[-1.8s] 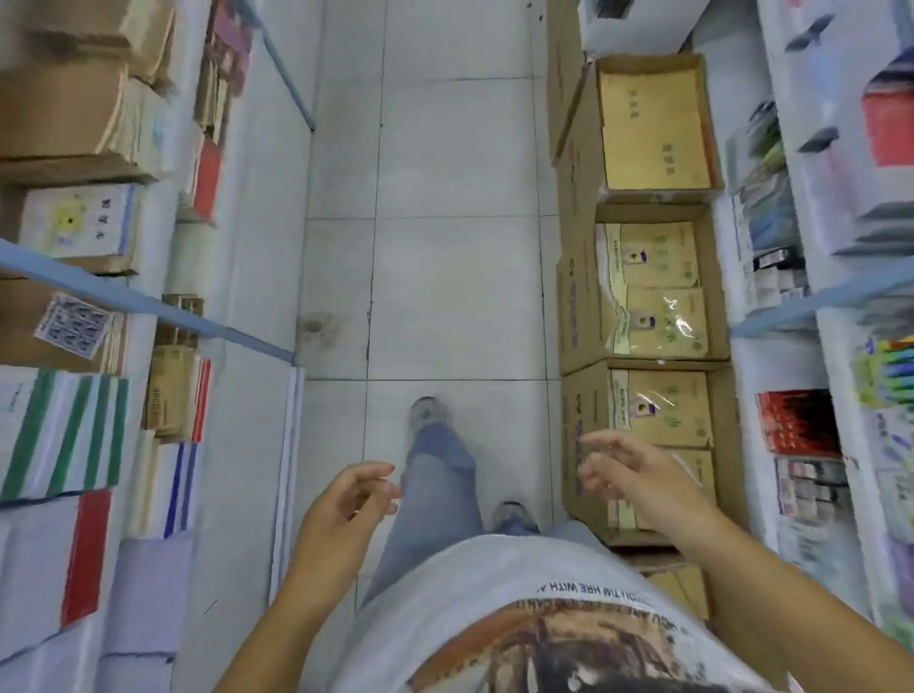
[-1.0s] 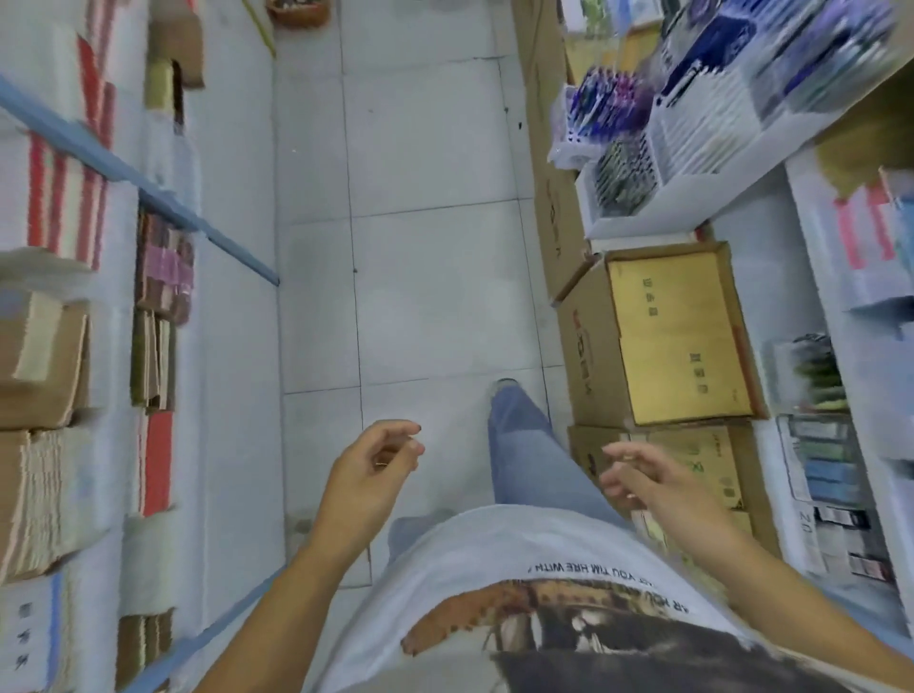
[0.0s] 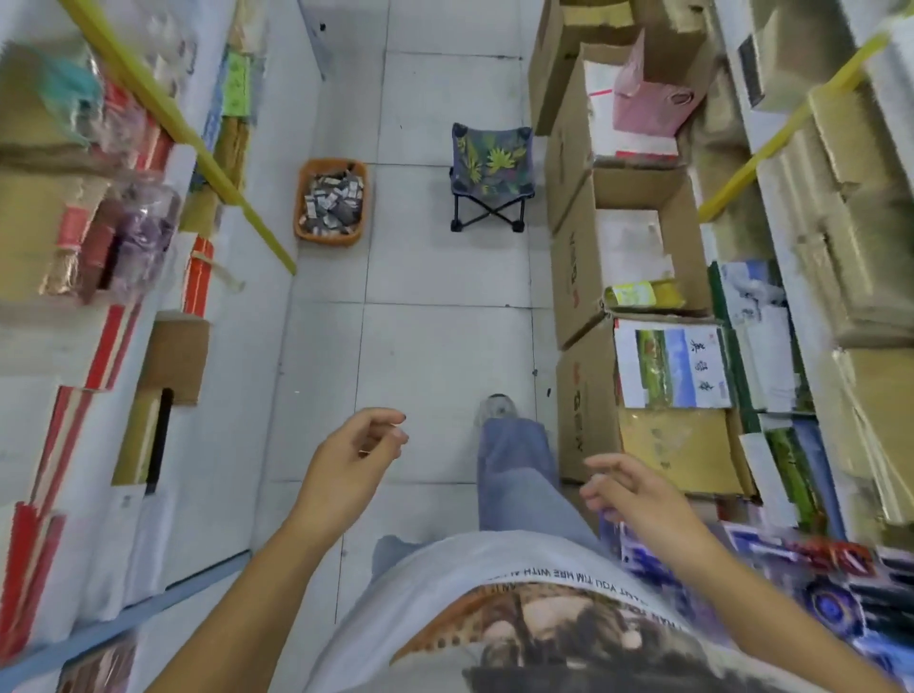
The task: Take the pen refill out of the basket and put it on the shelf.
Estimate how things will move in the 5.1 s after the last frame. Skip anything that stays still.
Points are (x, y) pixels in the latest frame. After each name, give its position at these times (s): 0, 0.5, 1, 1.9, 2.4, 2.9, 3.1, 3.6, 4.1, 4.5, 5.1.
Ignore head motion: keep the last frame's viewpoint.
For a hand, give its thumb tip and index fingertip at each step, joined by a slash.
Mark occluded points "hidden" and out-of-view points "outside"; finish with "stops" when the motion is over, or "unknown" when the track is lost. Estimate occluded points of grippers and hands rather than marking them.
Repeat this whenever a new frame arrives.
clear pencil lead refill case: hidden hidden hidden hidden hidden hidden hidden (327, 180) (322, 173) (289, 134) (253, 64)
clear pencil lead refill case: hidden hidden hidden hidden hidden hidden hidden hidden (321, 200) (293, 141) (247, 99)
left hand: (397, 433)/(404, 422) (332, 223)/(335, 211) (282, 27)/(283, 11) (272, 56)/(265, 49) (319, 170)/(316, 168) (333, 201)/(311, 208) (333, 201)/(314, 212) (319, 203)/(315, 203) (325, 199)/(326, 200) (305, 127)/(293, 140) (251, 90)/(243, 90)
right hand: (596, 482)/(585, 469) (484, 156)/(468, 150) (413, 20)/(405, 22) outside (318, 127)/(319, 134) (329, 183)/(317, 173) (333, 182)/(322, 176) (332, 176)/(321, 174) (331, 174)/(325, 171) (296, 134)/(287, 133) (257, 72)/(242, 61)

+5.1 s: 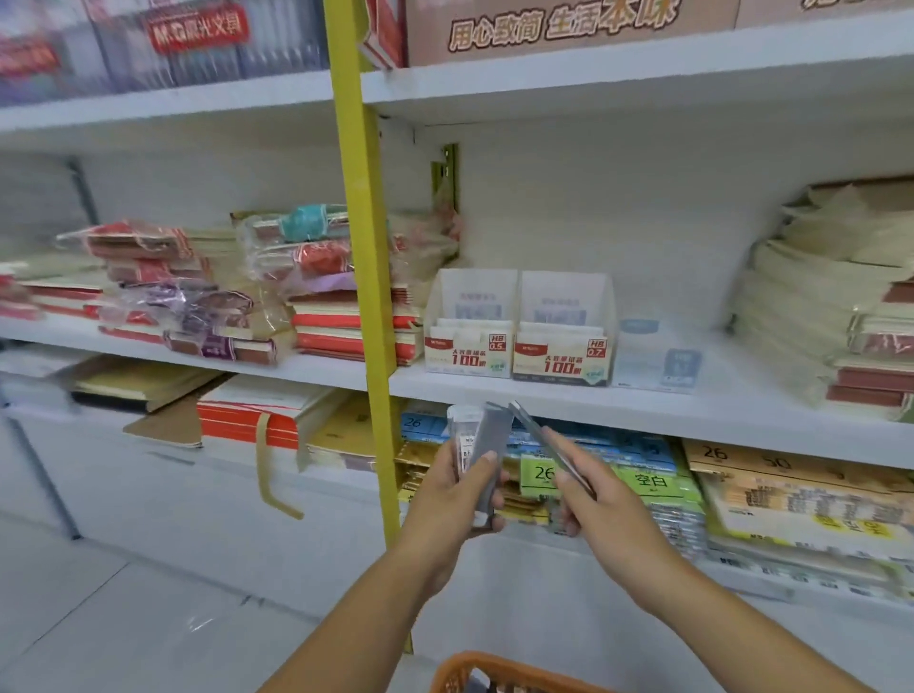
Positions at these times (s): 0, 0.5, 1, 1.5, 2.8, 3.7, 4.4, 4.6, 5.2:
clear pencil lead refill case: (550, 446) (512, 461) (498, 286) (450, 297) (439, 300) (439, 300) hidden hidden hidden
clear pencil lead refill case: (490, 446) (486, 427) (417, 360) (403, 353) (450, 341) (455, 267) (436, 275) (429, 277) hidden
clear pencil lead refill case: (466, 443) (463, 426) hidden hidden (383, 357) (399, 347) (417, 345) (426, 340) (447, 290)
left hand: (496, 451)/(494, 439) (512, 448)/(500, 431) (438, 361)/(435, 365) (424, 357)/(421, 368) (424, 361)/(416, 347) (409, 349)/(411, 333) (417, 346)/(420, 332) (428, 347)/(430, 333) (397, 354)/(404, 339)
right hand: (555, 467)/(543, 423) (514, 441)/(507, 405) (520, 273)/(527, 249) (455, 285)/(451, 271) (465, 336)/(466, 325) (453, 256)/(451, 226) (417, 295)/(410, 279) (423, 319)/(421, 292) (448, 278)/(443, 255)

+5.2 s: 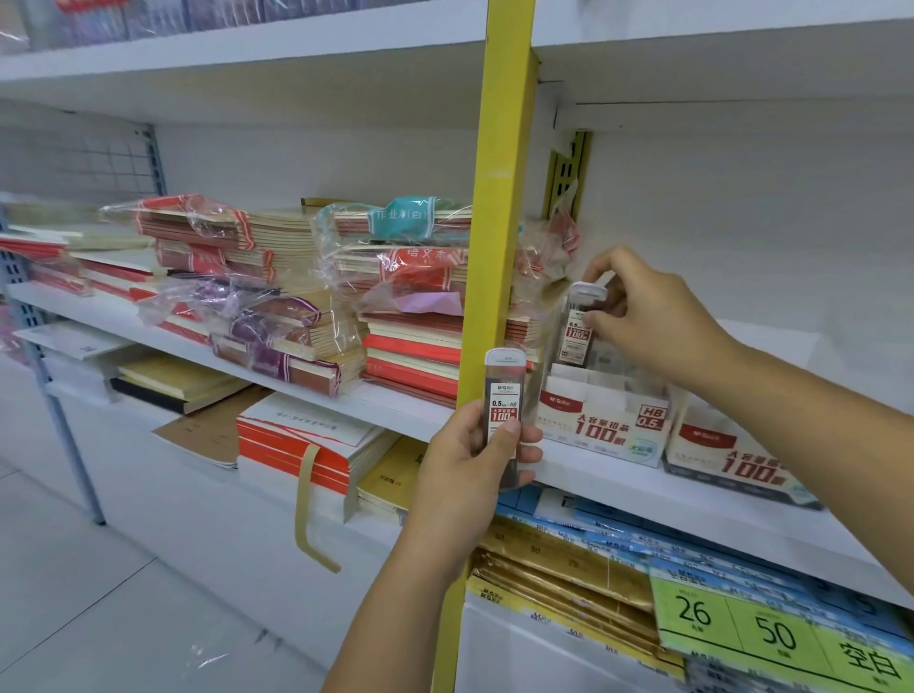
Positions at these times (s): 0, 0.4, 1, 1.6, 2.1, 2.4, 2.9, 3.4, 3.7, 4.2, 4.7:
clear pencil lead refill case: (577, 329) (575, 340) (572, 350) hidden hidden hidden hidden hidden hidden hidden hidden
clear pencil lead refill case: (503, 410) (511, 407) (597, 303) (571, 343) stops
left hand: (509, 415)/(522, 397) (516, 414)/(533, 396) (575, 425)/(556, 359) (573, 429)/(552, 366) outside/(572, 646) outside outside outside outside outside outside
right hand: (582, 313)/(583, 281) (593, 308)/(581, 284) (618, 281)/(612, 248) (585, 318)/(572, 298) (734, 668)/(715, 648) outside outside outside outside outside outside

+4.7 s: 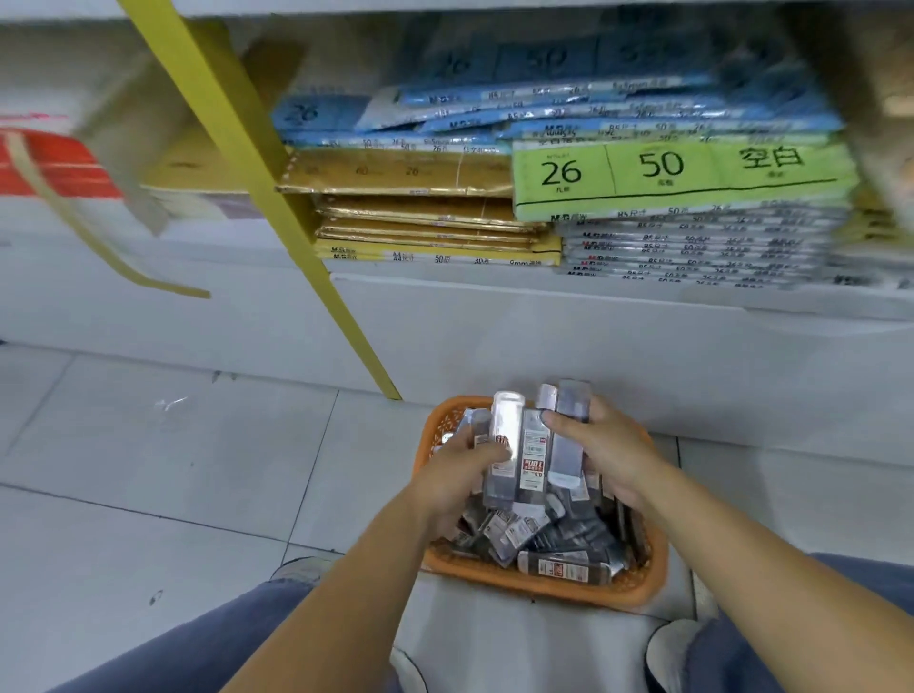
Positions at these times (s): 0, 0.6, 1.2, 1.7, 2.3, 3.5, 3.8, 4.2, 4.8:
clear pencil lead refill case: (568, 433) (608, 202) (511, 127) (496, 148) outside hidden hidden hidden hidden
clear pencil lead refill case: hidden (487, 127) outside outside outside hidden outside outside hidden
clear pencil lead refill case: (533, 460) (475, 283) (402, 150) (362, 104) outside outside outside outside outside
clear pencil lead refill case: (503, 446) (423, 230) (343, 93) (314, 106) outside outside outside outside outside
left hand: (512, 455)/(515, 433) (501, 252)/(504, 222) (409, 72)/(409, 54) (405, 112)/(361, 79) outside outside outside outside outside
right hand: (540, 413)/(543, 400) (552, 155)/(528, 134) (469, 162)/(479, 121) (478, 219)/(449, 51) outside unknown

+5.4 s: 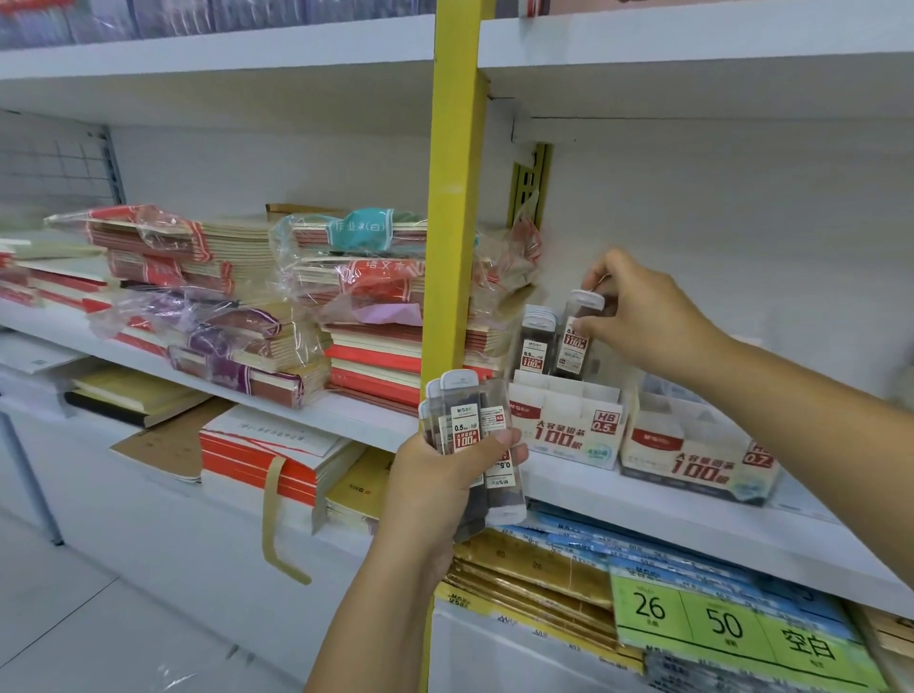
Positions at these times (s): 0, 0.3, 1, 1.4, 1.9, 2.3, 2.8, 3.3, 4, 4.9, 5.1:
clear pencil lead refill case: (576, 337) (570, 353) (575, 367) (575, 367) (575, 367) hidden hidden hidden hidden hidden hidden
clear pencil lead refill case: (501, 460) (507, 461) (562, 417) (572, 482) (585, 319) (568, 353) (578, 356) hidden hidden hidden hidden
clear pencil lead refill case: (464, 429) (471, 430) (475, 450) (491, 434) (484, 430) (488, 438) (542, 453) (608, 328) (568, 355) stops
clear pencil lead refill case: hidden hidden hidden hidden hidden hidden (515, 440) (485, 451) (480, 450) (560, 389) (560, 310)
clear pencil lead refill case: hidden hidden (444, 442) (453, 434) (456, 436) (452, 440) (490, 460) (457, 444) (447, 443) (489, 495) (470, 477)
left hand: (511, 432)/(504, 422) (521, 432)/(509, 422) (531, 461)/(525, 439) (524, 448)/(512, 457) (505, 440)/(503, 443) (513, 450)/(514, 435) (572, 470)/(554, 446) (496, 420)/(519, 435) (491, 421)/(498, 417) (520, 435)/(521, 434) (488, 430)/(499, 425)
right hand: (569, 322)/(580, 290) (575, 322)/(573, 305) (592, 394)/(598, 370) (545, 471)/(536, 435) (585, 302)/(587, 272) (575, 321)/(571, 305) (535, 421)/(533, 391) (626, 288)/(634, 276) (571, 331)/(576, 312) (587, 340)/(585, 318) (579, 286)/(570, 267)

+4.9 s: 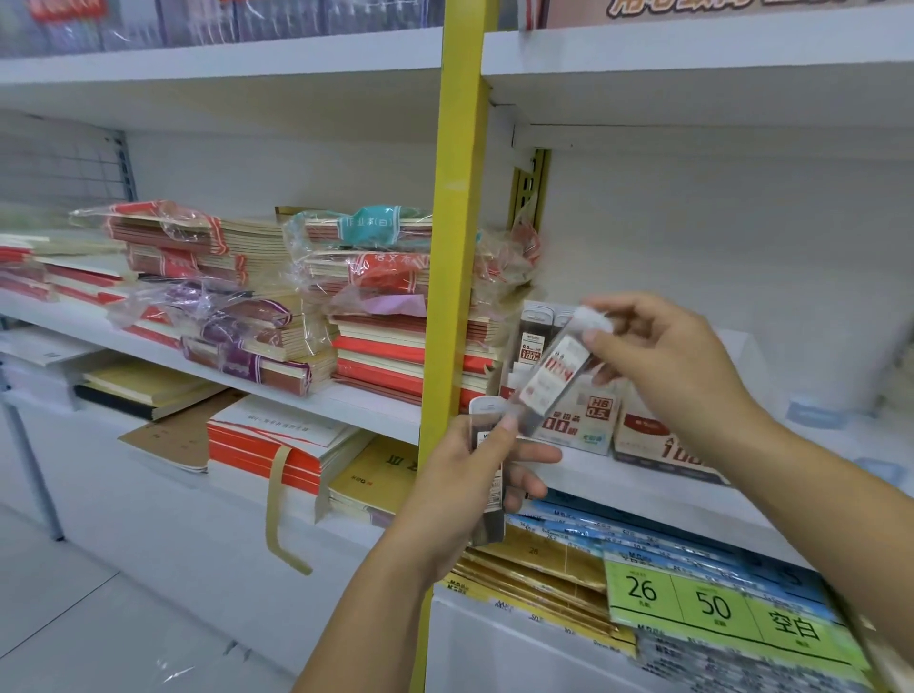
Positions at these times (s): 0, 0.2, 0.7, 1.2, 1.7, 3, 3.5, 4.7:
clear pencil lead refill case: (556, 372) (557, 299) (530, 325) (533, 343) stops
clear pencil lead refill case: (488, 469) (471, 454) (463, 442) (469, 445) (532, 457) (598, 353) (602, 361) (602, 361)
left hand: (517, 416)/(518, 417) (488, 412)/(498, 410) (474, 407)/(483, 400) (482, 406)/(488, 396) (524, 421)/(530, 412) (561, 428)/(546, 363) (550, 425)/(529, 355) (567, 612)/(576, 552)
right hand: (581, 327)/(579, 306) (574, 278)/(565, 260) (532, 293)/(533, 279) (542, 313)/(537, 301) (545, 483)/(544, 455) (597, 325)/(605, 324) (536, 323)/(542, 302) (707, 502)/(685, 493)

